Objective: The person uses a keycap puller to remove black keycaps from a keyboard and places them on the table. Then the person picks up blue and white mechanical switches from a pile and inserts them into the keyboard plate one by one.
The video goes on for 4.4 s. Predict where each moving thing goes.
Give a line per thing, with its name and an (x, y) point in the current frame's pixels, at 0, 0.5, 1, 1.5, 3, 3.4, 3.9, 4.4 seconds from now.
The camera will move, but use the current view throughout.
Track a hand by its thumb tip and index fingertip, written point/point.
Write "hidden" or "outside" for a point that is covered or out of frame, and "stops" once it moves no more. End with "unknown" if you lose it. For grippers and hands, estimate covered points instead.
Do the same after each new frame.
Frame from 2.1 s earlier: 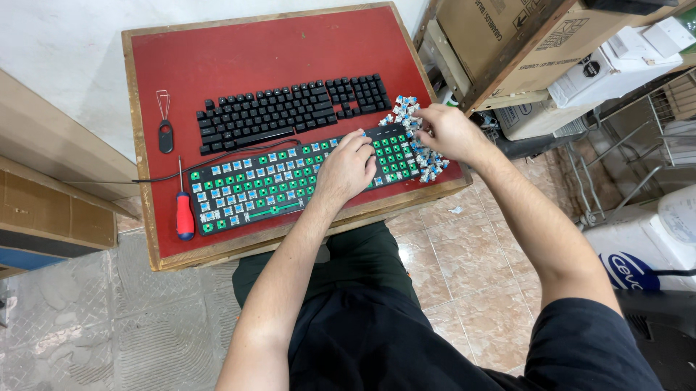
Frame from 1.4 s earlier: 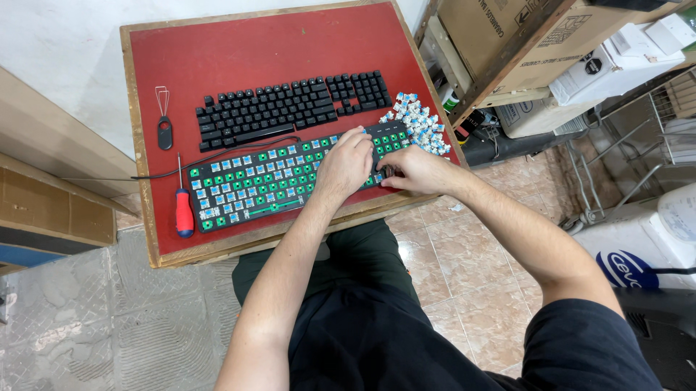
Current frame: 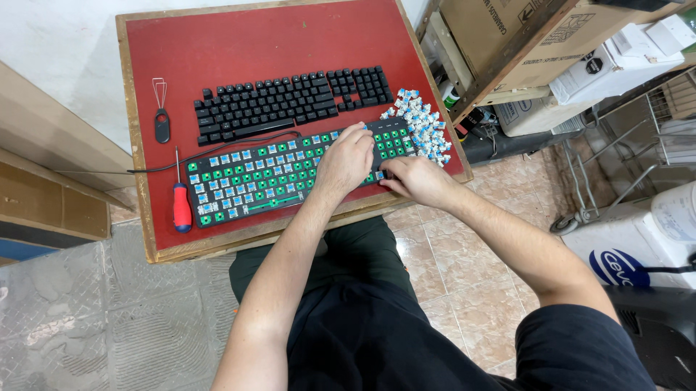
small metal switch puller: (387, 174) (427, 111) (380, 160) (373, 170) (372, 141) (373, 141) (413, 127) (433, 124)
left hand: (372, 145)/(371, 143) (372, 145)/(372, 143) (359, 133)/(367, 130) (359, 134)/(368, 132) (353, 130)/(362, 129) (353, 130)/(361, 129) (367, 141)/(368, 133) (365, 141)/(367, 136)
right hand: (383, 183)/(381, 167) (422, 117)/(423, 103) (378, 170)/(375, 152) (370, 178)/(370, 164) (371, 147)/(369, 133) (371, 149)/(368, 134) (409, 137)/(409, 119) (430, 132)/(426, 116)

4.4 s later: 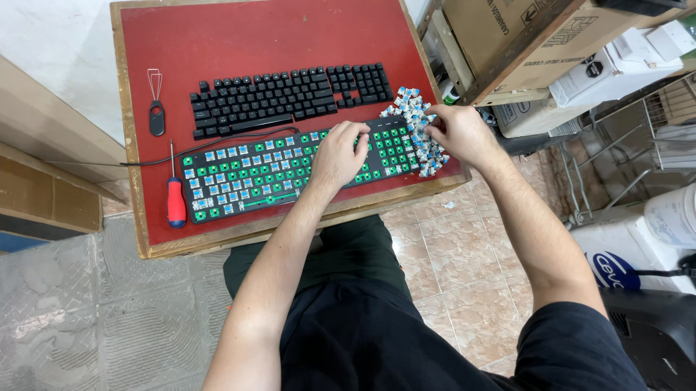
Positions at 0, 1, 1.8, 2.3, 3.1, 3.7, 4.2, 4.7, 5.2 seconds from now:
small metal switch puller: (434, 122) hidden (373, 120) (374, 124) (433, 113) (354, 134) (360, 134) (430, 105) (412, 108)
left hand: (365, 137)/(368, 132) (365, 133)/(368, 127) (356, 125)/(360, 120) (356, 125)/(359, 120) (329, 129)/(332, 124) (314, 143)/(314, 136) stops
right hand: (430, 130)/(427, 114) (376, 130)/(380, 134) (373, 128)/(370, 115) (377, 131)/(377, 119) (426, 121)/(424, 105) (356, 143)/(351, 129) (362, 141)/(358, 126) (424, 113)/(425, 100) (406, 115)/(404, 99)

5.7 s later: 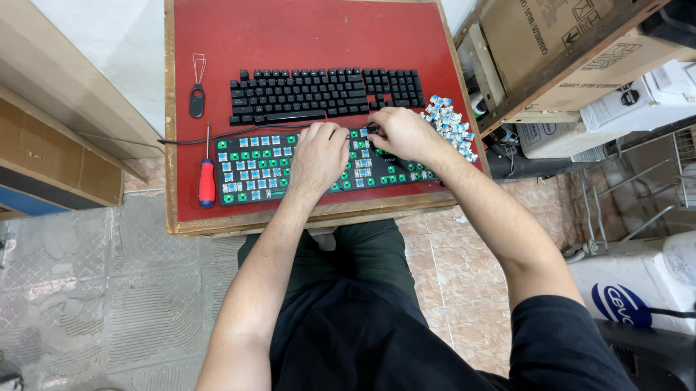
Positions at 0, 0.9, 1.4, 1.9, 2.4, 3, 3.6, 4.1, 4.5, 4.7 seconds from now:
small metal switch puller: (373, 129) (421, 111) (383, 141) (370, 153) (407, 113) (373, 157) (370, 161) (366, 159) (377, 160) (394, 122)
blue and white switch: (364, 133) (413, 113) (409, 116) (403, 119) stops
blue and white switch: hidden (365, 153) (365, 153) (364, 152) (398, 115) (394, 120) stops
blue and white switch: hidden hidden hidden hidden (365, 162) (365, 162) (364, 162) (362, 162) (373, 159) (385, 123)
right hand: (373, 137)/(370, 123) (420, 119)/(421, 104) (386, 151)/(381, 134) (372, 161)/(373, 149) (402, 121)/(403, 106) (373, 168)/(367, 150) (371, 169)/(367, 156) (370, 167)/(368, 155) (373, 167)/(370, 151) (391, 131)/(391, 115)

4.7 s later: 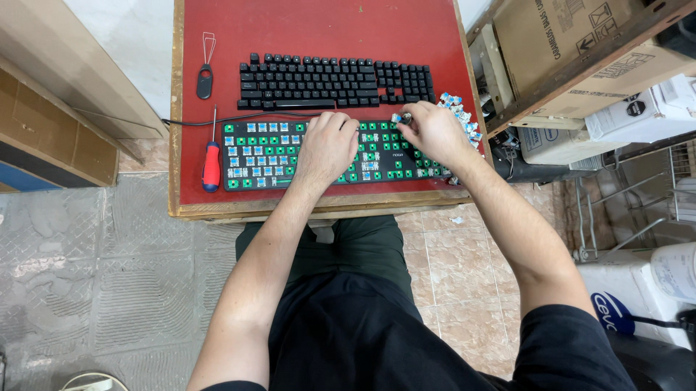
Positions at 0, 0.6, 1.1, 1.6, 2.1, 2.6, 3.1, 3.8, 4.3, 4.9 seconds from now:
small metal switch puller: (406, 117) (384, 158) (376, 167) (396, 122) (388, 137) (373, 173) (397, 129) (396, 115) (367, 125) (358, 113)
blue and white switch: (374, 165) (374, 165) (372, 165) (388, 122) (378, 116) stops
blue and white switch: (377, 175) (377, 175) (377, 175) (377, 175) (377, 175) (373, 175) (388, 127) (384, 119) (387, 118) (391, 116)
left hand: (355, 134)/(355, 127) (355, 133)/(355, 126) (354, 133)/(355, 126) (355, 134)/(355, 126) (354, 134)/(355, 127) (353, 135)/(355, 127) (354, 135)/(355, 127) (359, 131)/(360, 122) (363, 138)/(362, 125) (359, 120)/(355, 127)
right hand: (402, 126)/(403, 109) (382, 169)/(377, 151) (374, 177)/(377, 164) (392, 129)/(392, 114) (387, 146)/(385, 129) (372, 184)/(369, 168) (393, 134)/(391, 121) (398, 116)/(390, 115) (361, 125)/(359, 124) (388, 143)/(392, 137)

